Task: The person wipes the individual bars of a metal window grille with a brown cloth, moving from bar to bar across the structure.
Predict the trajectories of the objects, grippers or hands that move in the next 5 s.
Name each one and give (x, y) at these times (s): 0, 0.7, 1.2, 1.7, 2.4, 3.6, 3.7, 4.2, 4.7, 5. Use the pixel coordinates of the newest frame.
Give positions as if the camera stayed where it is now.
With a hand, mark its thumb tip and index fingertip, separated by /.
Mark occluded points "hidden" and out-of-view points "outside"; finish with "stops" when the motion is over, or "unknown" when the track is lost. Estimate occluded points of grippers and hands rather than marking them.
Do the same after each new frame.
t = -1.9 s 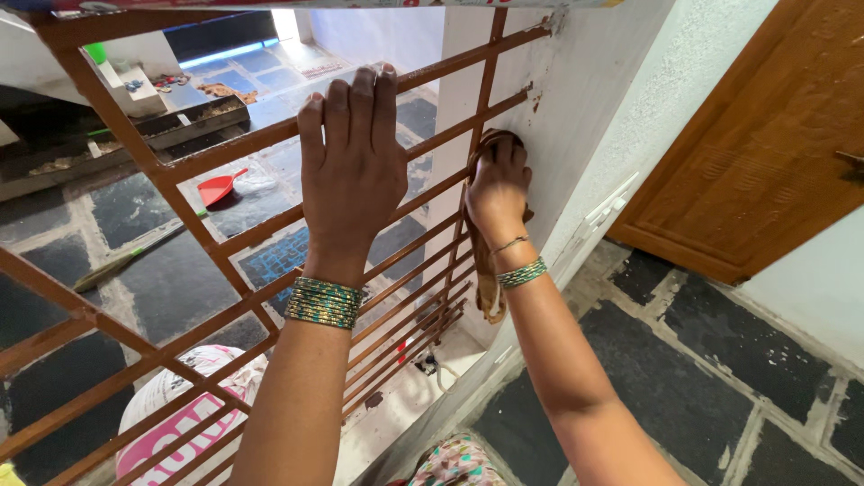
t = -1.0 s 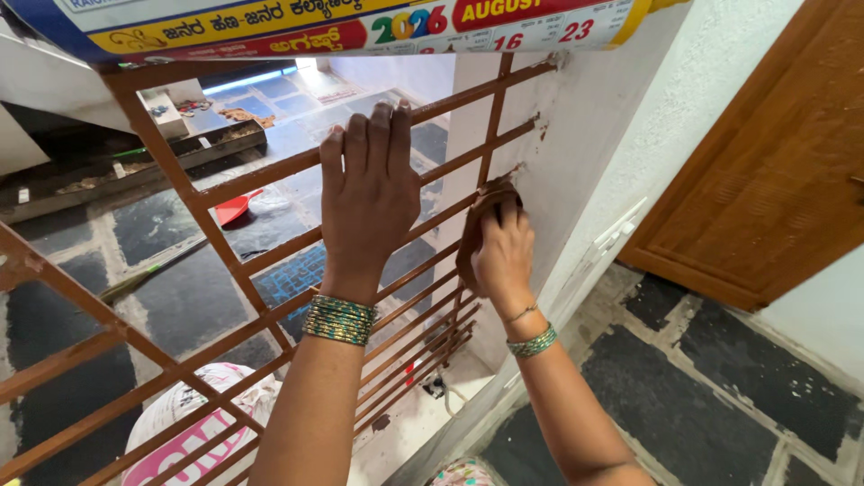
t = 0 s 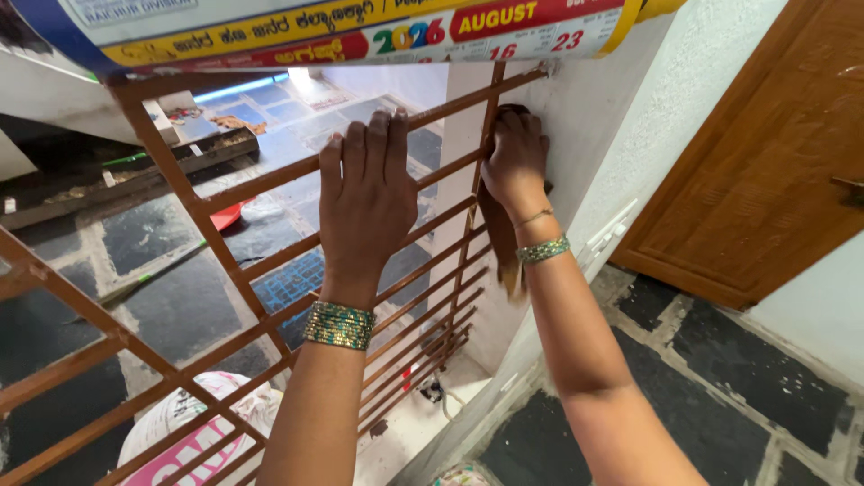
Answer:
brown cloth: (505, 205) (506, 207) (499, 194) (475, 221) (487, 254) (454, 277) (441, 291) (372, 330) (368, 340) (345, 367)
left hand: (396, 165)/(390, 118) (393, 165)/(386, 122) (394, 166)/(387, 124) (387, 167)/(385, 121) (392, 172)/(395, 120) (373, 251)/(373, 212) (330, 302)/(328, 274) (267, 405)/(252, 368) (268, 410)/(243, 380) (262, 413)/(243, 381)
right hand: (495, 153)/(493, 125) (506, 156)/(490, 134) (501, 160)/(498, 131) (476, 240)/(471, 209) (483, 237)/(482, 211) (468, 275)/(452, 243) (461, 279)/(437, 251) (344, 335)/(333, 320) (384, 322)/(366, 312) (331, 394)/(309, 390)

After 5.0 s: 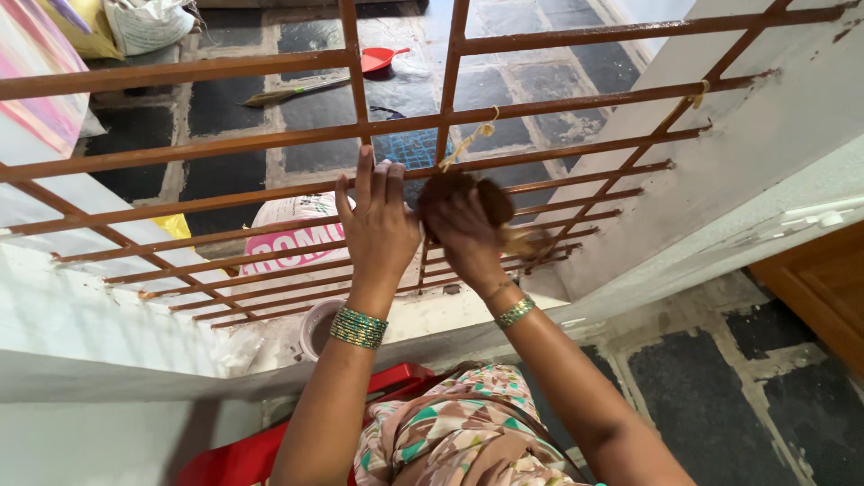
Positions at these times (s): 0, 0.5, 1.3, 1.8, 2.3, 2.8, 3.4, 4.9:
brown cloth: (470, 208) (497, 210) (473, 216) (496, 219) (483, 206) (544, 207) (545, 179) (604, 201)
left hand: (400, 204)/(399, 168) (403, 214)/(404, 166) (387, 380)/(392, 374) (393, 300)/(391, 296) (437, 207)/(415, 190) (444, 181)/(445, 186) (528, 201)/(517, 190) (545, 169)/(514, 170)
right hand: (448, 225)/(433, 211) (502, 220)/(492, 210) (436, 218)/(429, 208) (511, 201)/(506, 194) (449, 209)/(445, 198) (560, 189)/(553, 177) (530, 201)/(535, 167) (600, 180)/(613, 165)

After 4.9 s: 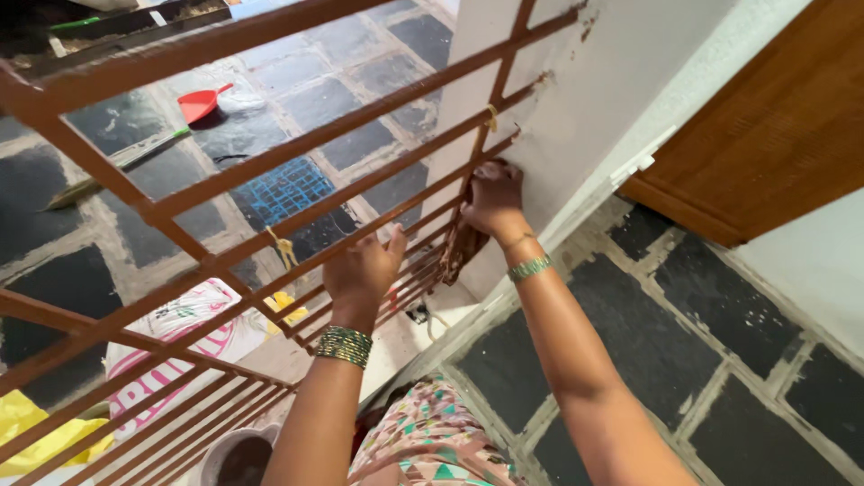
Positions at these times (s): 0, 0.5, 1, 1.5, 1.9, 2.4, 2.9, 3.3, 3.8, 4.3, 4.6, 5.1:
brown cloth: (475, 219) (486, 192) (433, 277) (434, 276) (406, 288) (496, 227) (487, 181) (476, 200) (469, 217) (479, 209) (466, 229) (470, 235)
left hand: (400, 228)/(371, 236) (399, 225)/(377, 251) (397, 229)/(379, 226) (403, 262)/(418, 249) (374, 228)/(392, 224) (399, 246)/(375, 221) (396, 248)/(379, 234) (394, 249)/(377, 236) (396, 252)/(379, 237) (397, 254)/(380, 244) stops
right hand: (463, 201)/(469, 180) (467, 199)/(472, 173) (461, 250)/(439, 215) (486, 233)/(453, 222) (454, 326)/(438, 314) (516, 248)/(504, 222) (466, 183)/(464, 149) (456, 215)/(472, 190) (494, 191)/(498, 179) (495, 184)/(485, 173) (466, 218)/(468, 202) (444, 241)/(464, 208)

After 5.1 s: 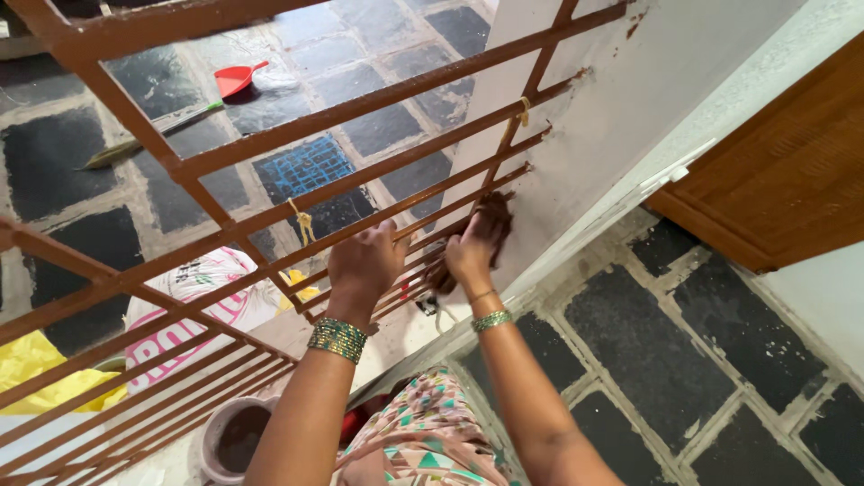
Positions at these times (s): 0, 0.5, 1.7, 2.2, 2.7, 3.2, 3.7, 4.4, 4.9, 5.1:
brown cloth: (483, 229) (494, 215) (498, 215) (474, 228) (471, 237) (479, 227) (478, 231) (485, 217) (484, 222) (476, 234)
right hand: (457, 233)/(480, 202) (471, 220)/(481, 197) (479, 220)/(487, 198) (475, 229)/(486, 205) (485, 212)/(489, 201) (509, 194)/(502, 180) (492, 233)/(521, 206) (477, 239)/(489, 206) (484, 219)/(482, 193) (473, 238)/(491, 211)

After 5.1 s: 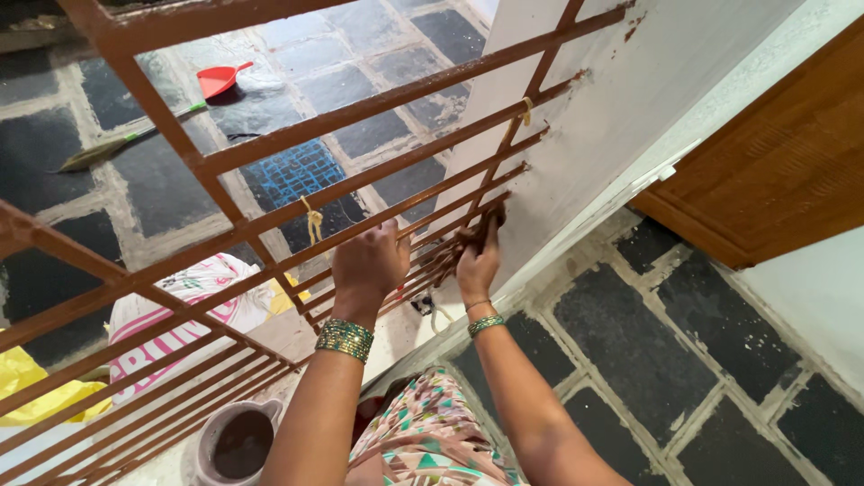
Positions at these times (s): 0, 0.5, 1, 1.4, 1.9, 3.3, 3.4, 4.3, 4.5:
brown cloth: (473, 235) (479, 214) (480, 223) (479, 232) (457, 287) (369, 298) (391, 283) (334, 287) (332, 301)
left hand: (405, 236)/(393, 225) (405, 235)/(393, 221) (406, 236)/(394, 227) (407, 237)/(394, 227) (407, 238)/(392, 233) outside outside (317, 346)/(308, 324) (274, 287)/(261, 267)
right hand: (470, 239)/(488, 212) (470, 210)/(472, 181) (468, 220)/(472, 193) (475, 221)/(471, 207) (479, 262)/(470, 234) (369, 285)/(358, 268) (392, 269)/(382, 255) (305, 307)/(311, 278) (342, 313)/(319, 289)

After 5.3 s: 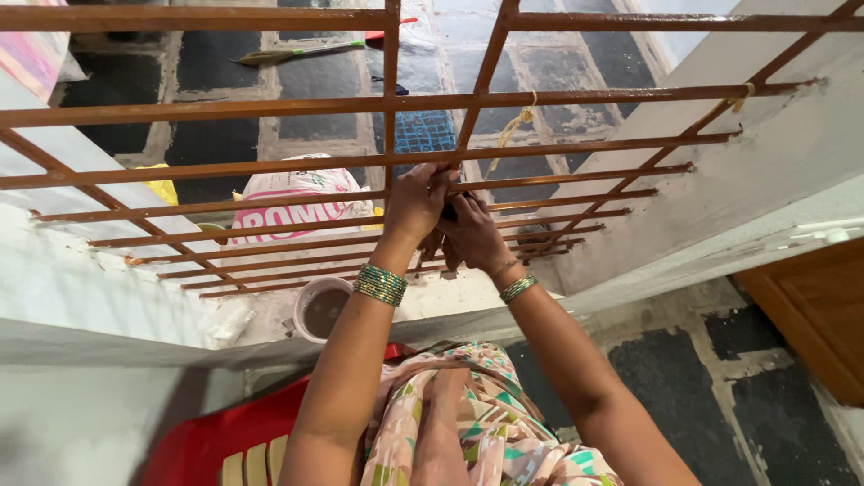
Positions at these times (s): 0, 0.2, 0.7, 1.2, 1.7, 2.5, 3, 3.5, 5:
brown cloth: (447, 232) (456, 235) (527, 223) (469, 238) (573, 216) (445, 245) (541, 238) (460, 251) (522, 240)
left hand: (454, 172)/(449, 165) (453, 174)/(451, 166) (458, 177)/(456, 167) (455, 174)/(450, 168) (452, 171)/(451, 169) (449, 172)/(446, 169) (453, 171)/(451, 169) (452, 174)/(451, 169) (463, 190)/(452, 169)
right hand: (443, 232)/(430, 217) (459, 232)/(449, 223) (520, 227)/(521, 214) (473, 221)/(472, 197) (565, 221)/(573, 191) (445, 262)/(430, 244) (546, 235)/(536, 230) (448, 245)/(458, 227) (508, 253)/(516, 211)

